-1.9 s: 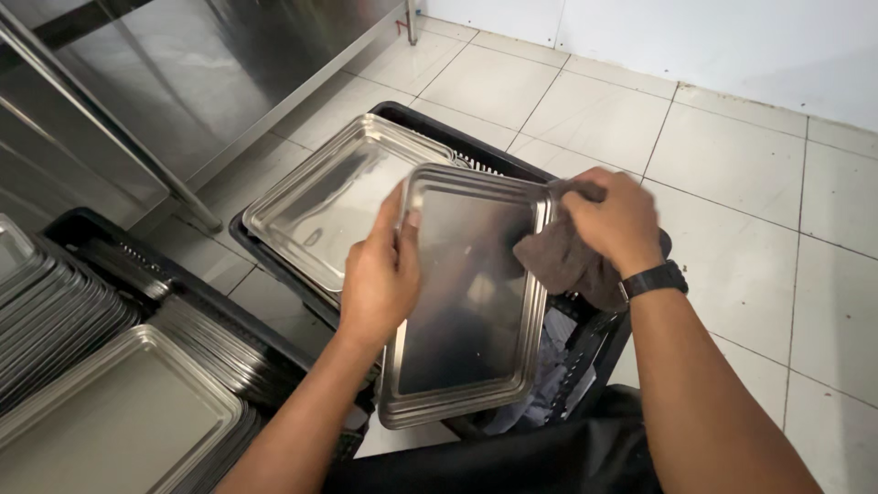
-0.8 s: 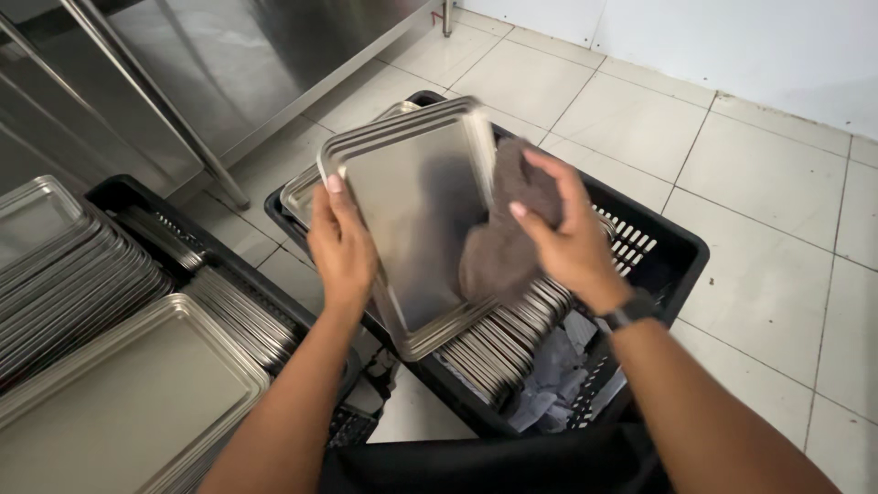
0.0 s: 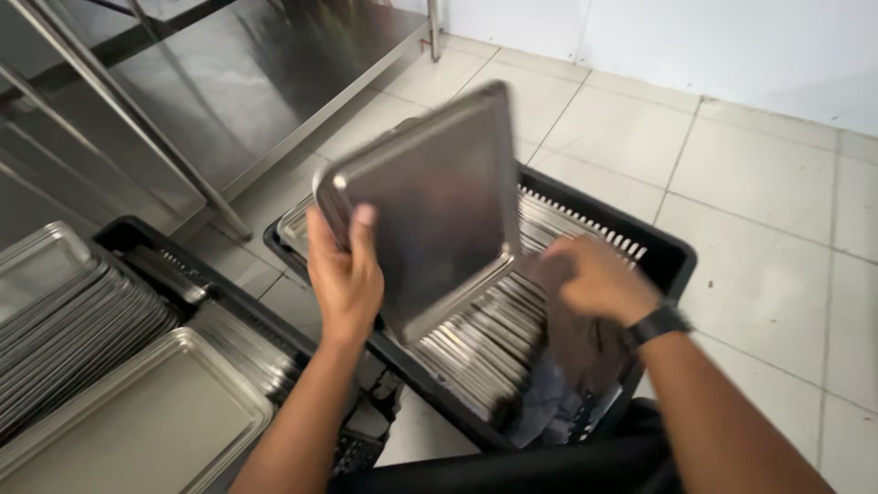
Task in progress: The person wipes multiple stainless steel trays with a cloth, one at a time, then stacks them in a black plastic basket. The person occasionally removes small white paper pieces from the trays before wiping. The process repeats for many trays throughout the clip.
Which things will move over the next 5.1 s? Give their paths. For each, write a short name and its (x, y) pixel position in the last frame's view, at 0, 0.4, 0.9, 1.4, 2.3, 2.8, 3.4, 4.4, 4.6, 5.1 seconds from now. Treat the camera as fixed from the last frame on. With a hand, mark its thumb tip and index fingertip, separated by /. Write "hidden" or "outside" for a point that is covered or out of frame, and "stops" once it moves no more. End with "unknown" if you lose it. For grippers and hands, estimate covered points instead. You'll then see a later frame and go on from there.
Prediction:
brown cloth: (583, 329) (614, 266) (529, 276) (486, 309) (426, 322) (536, 275) (403, 346) (377, 385) (388, 372) (402, 357)
small bunch of plain steel trays: (425, 217) (496, 299) (479, 300) (479, 299) (492, 289) (476, 308) (403, 210) outside (96, 476) (94, 475)
left hand: (362, 211)/(356, 207) (435, 299)/(446, 253) (404, 271)/(395, 239) (395, 288)/(378, 293) (401, 291)/(399, 283) (412, 266)/(412, 296) (317, 218)/(326, 246) outside (108, 491)/(55, 469) outside
right hand: (565, 287)/(543, 259) (613, 234)/(616, 202) (520, 255)/(524, 216) (463, 274)/(453, 243) (405, 363)/(398, 309) (521, 251)/(534, 225) (392, 322)/(374, 273) (353, 364)/(334, 311) (363, 354)/(349, 299) (381, 344)/(366, 295)

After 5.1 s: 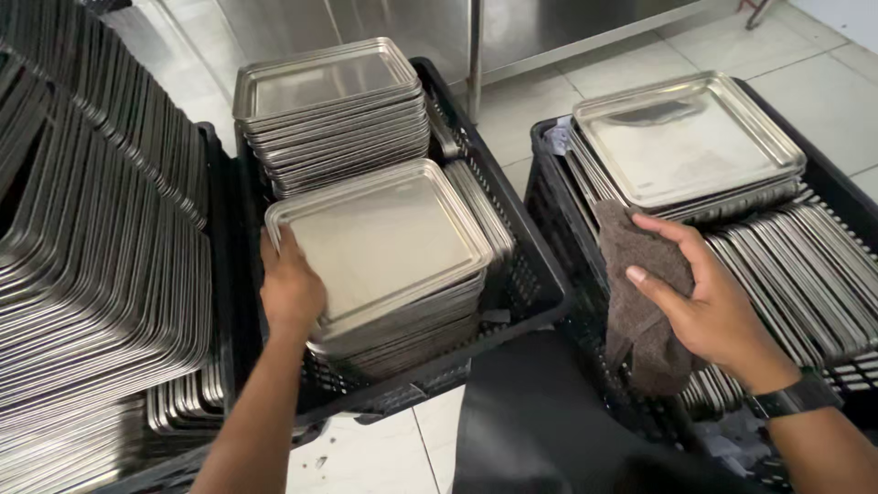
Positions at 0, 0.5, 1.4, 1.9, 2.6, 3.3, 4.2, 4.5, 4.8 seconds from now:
brown cloth: (645, 299) (642, 301) (642, 308) (662, 306) (743, 303) outside (745, 245) (623, 219) (776, 285)
small bunch of plain steel trays: (377, 247) (366, 231) (375, 252) (365, 242) stops
plain steel tray: (686, 140) (686, 140) (686, 140) (686, 140) (686, 140) (756, 144) (659, 240) (683, 240) (720, 210)
left hand: (299, 255)/(279, 220) (278, 229)/(282, 208) (288, 274)/(286, 236) (305, 233)/(291, 218) (613, 201)/(609, 182) (638, 49)/(643, 77) (586, 201)/(578, 211) (586, 211)/(586, 212) (641, 180)/(619, 209)
right hand: (633, 276)/(636, 225) (629, 275)/(630, 227) (627, 281)/(628, 227) (651, 276)/(657, 221) (718, 269)/(721, 220) outside (742, 215)/(767, 198) (621, 229)/(635, 188) (782, 241)/(812, 222)

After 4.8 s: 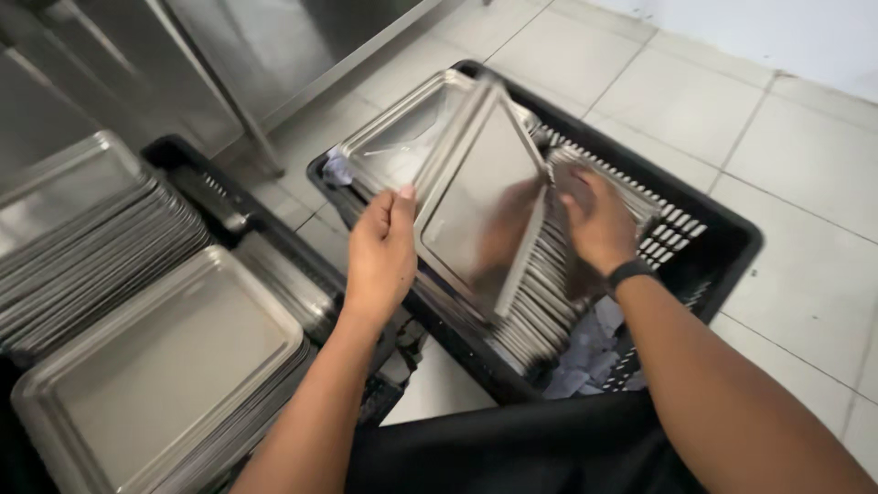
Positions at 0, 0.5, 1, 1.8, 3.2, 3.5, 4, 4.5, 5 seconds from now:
brown cloth: (576, 226) (631, 195) (545, 205) (569, 186) (552, 235) (550, 232) (539, 239) (565, 220) (637, 146)
plain steel tray: (477, 199) (526, 260) (533, 276) (391, 224) (165, 359) stops
steel tray with embossed X pattern: (412, 137) (412, 137) (412, 137) (412, 137) (412, 137) (412, 137) (439, 144) (486, 82) (533, 52)
left hand: (411, 191)/(411, 222) (555, 349)/(528, 327) (441, 251)/(426, 260) (260, 196)/(270, 206) (452, 219)/(438, 214) (446, 218)/(435, 216) (446, 219)/(439, 210) (404, 127)/(393, 128) (365, 129)/(373, 140)
right hand: (564, 189)/(579, 164) (629, 158)/(638, 133) (513, 257)/(519, 212) (559, 172)/(589, 130) (533, 235)/(535, 170) (533, 231)/(534, 166) (519, 238)/(514, 175) (542, 200)/(556, 145) (654, 130)/(688, 78)

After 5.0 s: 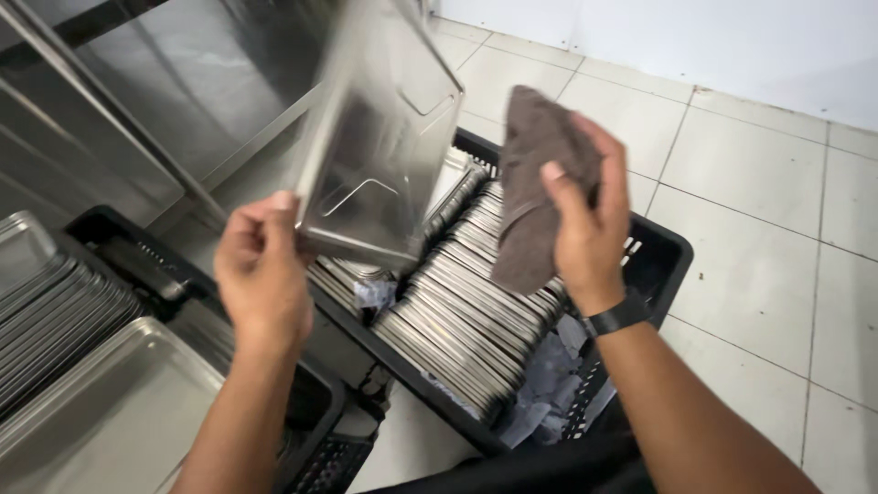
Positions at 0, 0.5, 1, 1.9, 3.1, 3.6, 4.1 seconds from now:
brown cloth: (539, 185) (402, 289) (517, 241) (582, 203) (494, 260) (451, 264) (533, 233)
steel tray with embossed X pattern: (381, 130) (469, 267) (442, 269) (401, 242) (475, 303) (457, 311) (253, 348)
left hand: (275, 200)/(287, 208) (375, 296)/(385, 286) (367, 276)/(378, 293) (421, 278)/(424, 266) (378, 263)/(398, 286) (357, 258)/(380, 288) (101, 312)/(146, 313)
right hand: (550, 169)/(573, 118) (382, 341)/(372, 294) (505, 224)/(521, 197) (597, 164)/(614, 150) (485, 252)/(490, 208) (448, 278)/(454, 241) (529, 202)/(546, 187)

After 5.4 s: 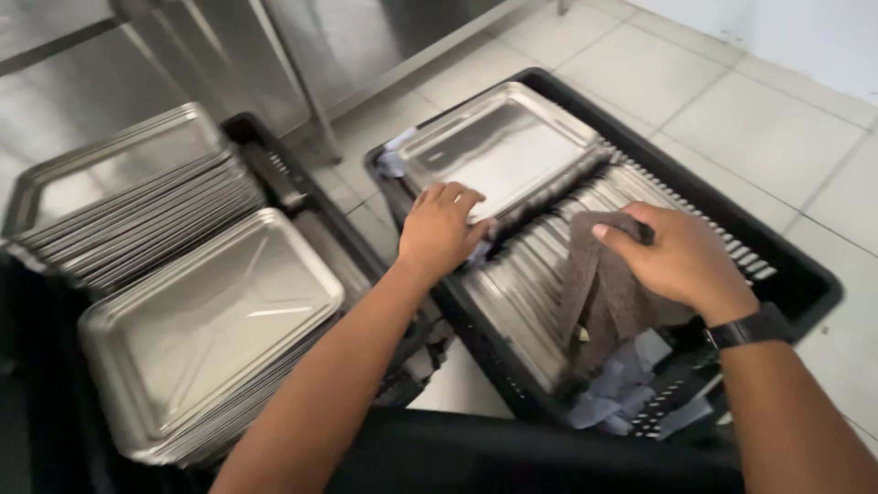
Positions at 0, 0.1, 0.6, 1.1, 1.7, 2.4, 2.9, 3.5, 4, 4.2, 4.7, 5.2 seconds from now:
brown cloth: (606, 285) (610, 289) (632, 271) (673, 208) (691, 219) (716, 182) (570, 248) (642, 240) (511, 224) (568, 229) (765, 220) (631, 246)
plain steel tray: (497, 154) (497, 152) (526, 100) (533, 214) (544, 213) (538, 221) (551, 235) (530, 243) (566, 268) (545, 275) (623, 182) (588, 289)
left hand: (491, 224)/(479, 204) (499, 225)/(489, 215) (453, 78)/(454, 91) (445, 179)/(437, 184) (558, 272)/(556, 268) (456, 214)/(412, 207) (459, 216)/(457, 235) (451, 213)/(452, 231) (426, 207)/(469, 216) (430, 211)/(462, 222) (532, 208)/(553, 219) (519, 270)/(495, 266)
right hand: (598, 234)/(615, 229) (607, 231)/(624, 225) (661, 205)/(670, 207) (654, 193)/(708, 165) (698, 200)/(736, 176) (727, 169)/(774, 147) (503, 304)/(505, 236) (616, 218)/(650, 191) (458, 265)/(469, 207) (526, 224)/(546, 188) (809, 176)/(845, 181) (636, 205)/(666, 165)

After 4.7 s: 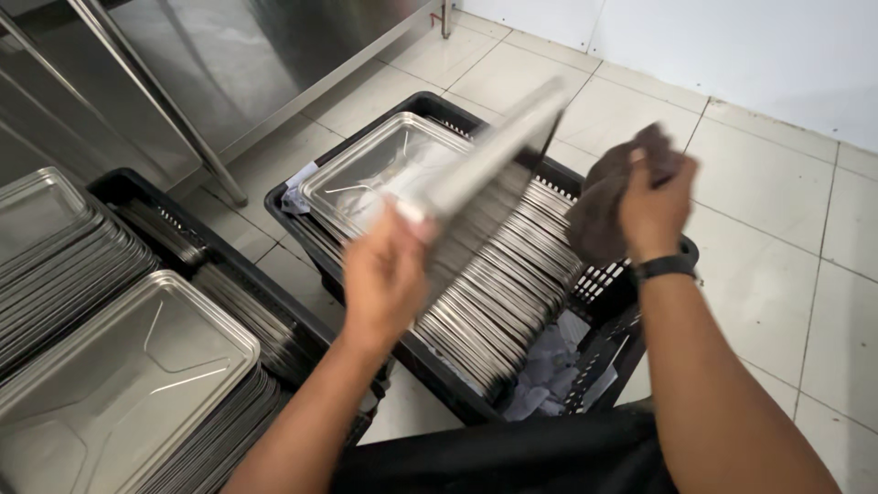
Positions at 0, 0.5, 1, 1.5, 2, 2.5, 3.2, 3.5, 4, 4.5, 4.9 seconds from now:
brown cloth: (617, 195) (516, 238) (436, 292) (523, 242) (493, 212) (334, 342) (418, 263) (489, 233) (492, 254) (541, 208) (468, 232)
plain steel tray: (480, 185) (484, 284) (495, 288) (483, 274) (338, 278) (147, 404) (93, 417) (93, 409) stops
steel tray with embossed X pattern: (388, 172) (388, 172) (388, 172) (388, 172) (388, 172) (388, 172) (388, 172) (388, 172) (392, 177) (394, 165) (454, 280)
left hand: (414, 220)/(438, 227) (425, 279)/(402, 280) (398, 269)/(387, 278) (406, 260)/(396, 261) (231, 235)/(238, 242) outside (172, 407)/(144, 368) (269, 297)/(263, 287) (390, 252)/(380, 249) (288, 126)/(291, 148) (352, 251)/(362, 269)
right hand: (638, 154)/(665, 154) (510, 201)/(529, 161) (430, 341)/(423, 287) (530, 250)/(539, 212) (491, 196)/(514, 168) (330, 324)/(339, 275) (416, 250)/(415, 209) (486, 223)/(491, 187) (479, 251)/(491, 212) (541, 186)/(560, 162) (482, 238)/(480, 194)

